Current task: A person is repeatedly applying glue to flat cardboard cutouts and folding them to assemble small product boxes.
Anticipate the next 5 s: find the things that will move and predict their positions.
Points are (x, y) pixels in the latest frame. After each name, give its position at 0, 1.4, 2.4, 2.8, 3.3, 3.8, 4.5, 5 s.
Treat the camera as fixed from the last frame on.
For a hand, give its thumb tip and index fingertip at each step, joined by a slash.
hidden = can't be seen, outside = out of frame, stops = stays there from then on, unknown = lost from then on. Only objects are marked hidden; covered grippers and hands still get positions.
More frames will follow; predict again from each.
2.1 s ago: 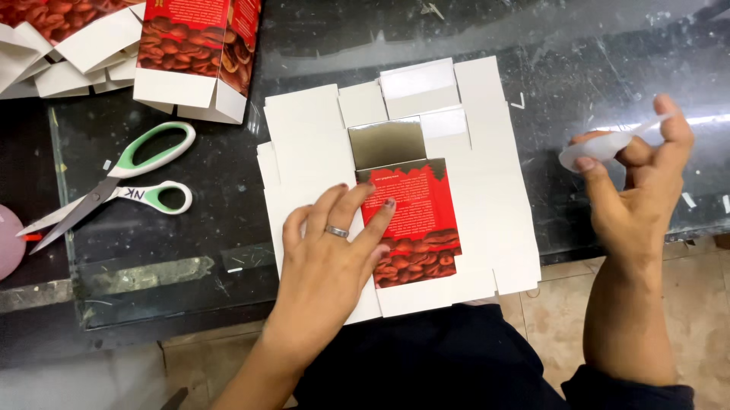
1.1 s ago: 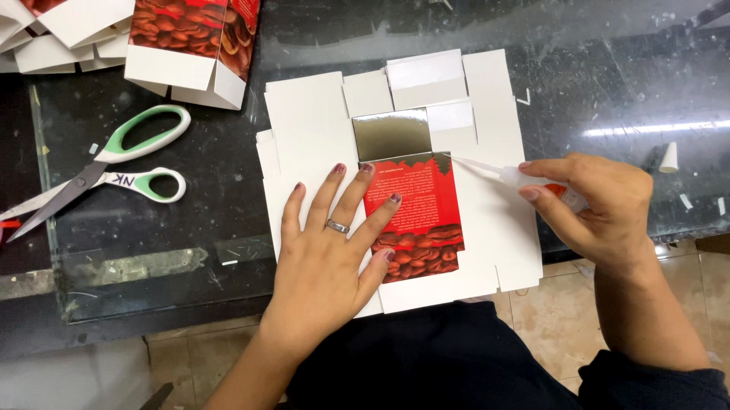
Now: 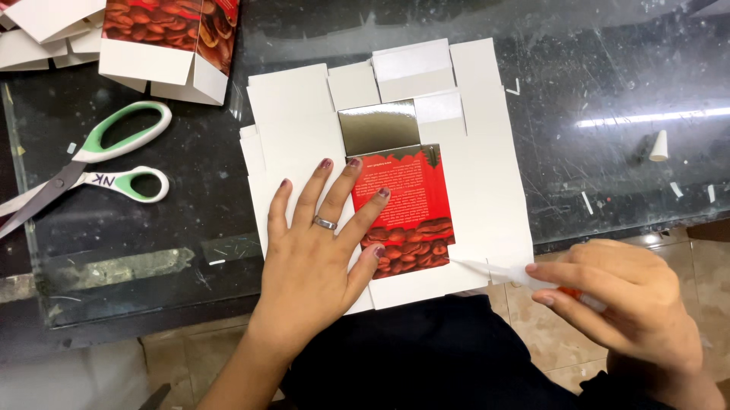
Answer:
small white glue bottle: (545, 282) (546, 265) (629, 150) stops
red and white cardboard box cutout: (413, 203) (414, 203) (441, 203) (424, 205) (426, 203) (435, 209) (477, 224) (469, 232)
left hand: (379, 244)/(386, 194) (383, 242)/(385, 195) (412, 253)/(409, 197) (412, 256)/(404, 200) (413, 257)/(405, 199) (413, 264)/(377, 198) (428, 285)/(397, 207) (443, 283)/(384, 196)
right hand: (536, 293)/(534, 273) (535, 271)/(534, 254) (587, 234)/(557, 191) (464, 209)/(457, 151) (462, 208)/(456, 146) (486, 203)/(486, 167) (523, 181)/(596, 72) (536, 203)/(596, 102)

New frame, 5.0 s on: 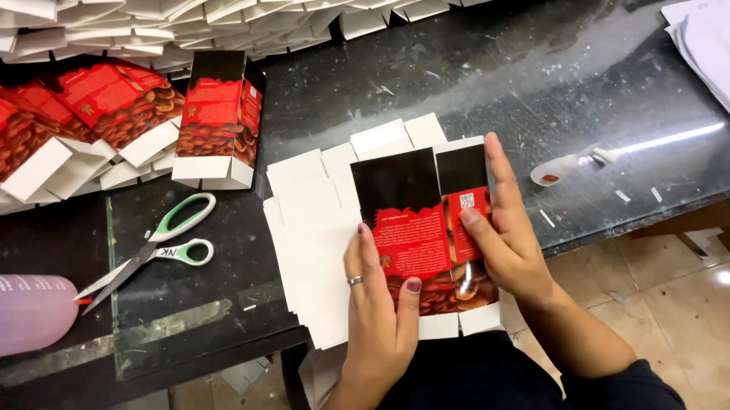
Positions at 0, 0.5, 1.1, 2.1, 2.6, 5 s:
red and white cardboard box cutout: (425, 239) (436, 260) (430, 262) (431, 241) (441, 240) hidden
red and white cardboard box cutout: (325, 245) (325, 245) (325, 245) (325, 245) (325, 245) (370, 236)
left hand: (413, 279)/(362, 224) (432, 299)/(415, 226) (400, 275)/(362, 226) (408, 290)/(400, 214) (446, 336)/(472, 242) (281, 275)/(261, 265)
right hand: (467, 210)/(489, 139) (517, 313)/(447, 224) (507, 282)/(506, 177) (477, 244)/(475, 178) (483, 242)/(459, 188) outside

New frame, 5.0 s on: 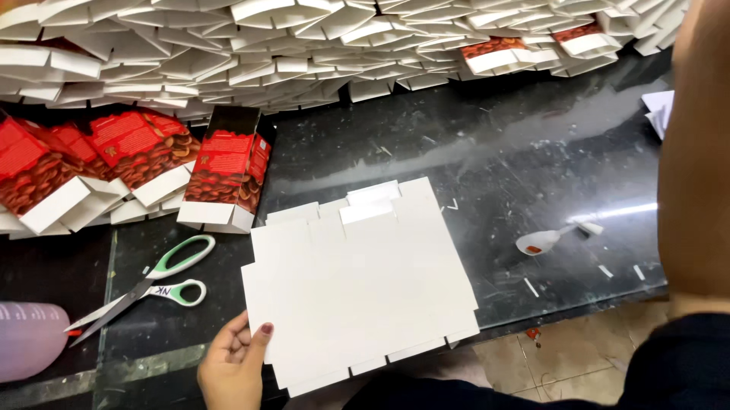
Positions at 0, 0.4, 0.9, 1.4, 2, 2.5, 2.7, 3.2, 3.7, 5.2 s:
small white glue bottle: (540, 241) (540, 241) (542, 239) (460, 261) (450, 258) (450, 258) (452, 262) (464, 313) (468, 312) (534, 231)
red and white cardboard box cutout: (359, 290) (360, 284) (378, 281) (363, 282) (360, 279) (360, 280) (360, 280) (359, 280) (359, 281) (381, 274)
left hand: (268, 325)/(250, 312) (287, 318)/(264, 284) (356, 313)/(369, 278) (365, 316)/(364, 280) (365, 317)/(362, 280) (365, 318)/(362, 281) (364, 317)/(362, 280) (364, 316)/(362, 281) (364, 315)/(362, 280) (389, 321)/(377, 280)
right hand: (632, 86)/(639, 15) (419, 369)/(387, 316) (530, 249)/(591, 203) (446, 271)/(445, 252) (438, 259)/(438, 248) (437, 261)/(438, 248) (439, 266)/(440, 253) (454, 318)/(450, 301) (456, 322)/(452, 303) (483, 309)/(473, 265)

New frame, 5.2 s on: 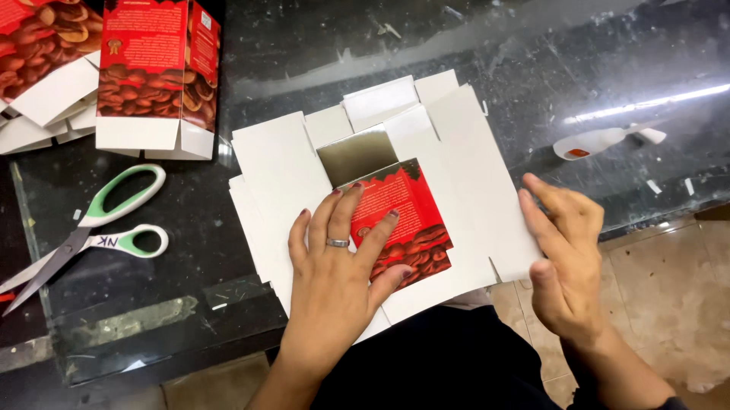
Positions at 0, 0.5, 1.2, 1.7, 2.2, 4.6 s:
red and white cardboard box cutout: (405, 216) (407, 218) (404, 217) (402, 220) (415, 226) (421, 236)
left hand: (408, 266)/(391, 217) (414, 266)/(398, 217) (411, 269)/(397, 219) (408, 268)/(394, 220) (156, 298)/(116, 264) (382, 261)/(354, 206)
right hand: (540, 256)/(518, 195) (511, 221)/(512, 187) (446, 220)/(435, 166) (444, 219)/(431, 169) (462, 228)/(448, 170) unknown

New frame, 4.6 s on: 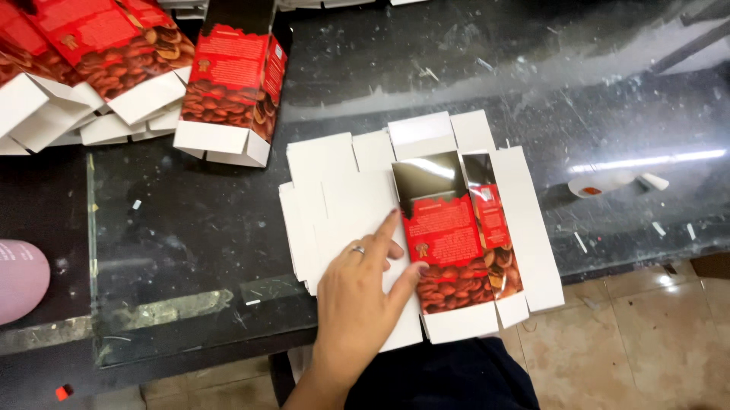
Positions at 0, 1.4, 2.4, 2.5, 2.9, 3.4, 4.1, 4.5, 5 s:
red and white cardboard box cutout: (459, 244) (500, 294) (472, 293) (463, 285) (416, 260) (428, 267) (429, 250) (478, 224) hidden
left hand: (422, 264)/(398, 213) (464, 313)/(401, 238) (493, 314)/(482, 257) (479, 298)/(431, 240) (424, 283)/(350, 210) (436, 288)/(353, 210) (456, 299)/(358, 248) (469, 307)/(374, 233) outside

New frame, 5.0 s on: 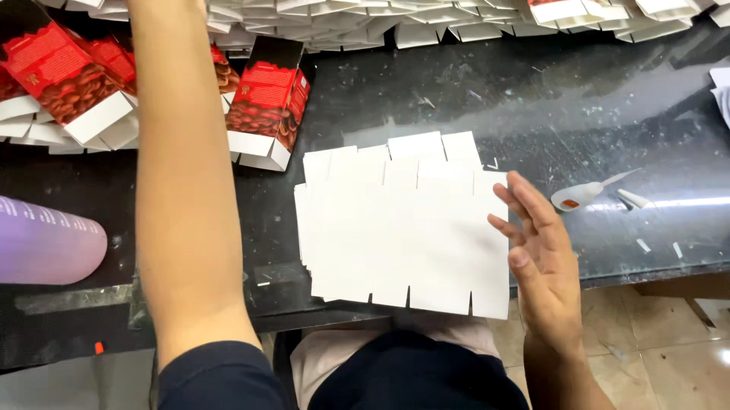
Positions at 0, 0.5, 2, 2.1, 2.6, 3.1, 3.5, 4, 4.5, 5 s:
small white glue bottle: (576, 197) (576, 197) (509, 208) (496, 210) (515, 238) (503, 223) (501, 222) (499, 226) (505, 260) (511, 298)
red and white cardboard box cutout: (405, 237) (396, 240) (420, 215) (416, 226) (413, 237) stops
left hand: (271, 28)/(263, 2) (322, 271)/(290, 242) (375, 259)/(373, 216) (395, 253)/(409, 217) (392, 266)/(401, 226) (405, 274)/(403, 225) stops
right hand: (519, 250)/(521, 189) (425, 308)/(408, 253) (510, 221)/(527, 185) (495, 223)/(508, 186) (518, 245)/(524, 226) (491, 222)/(493, 213) (487, 221)/(489, 213) (487, 226)/(488, 217) (493, 265)/(494, 250) (498, 303)/(498, 283)

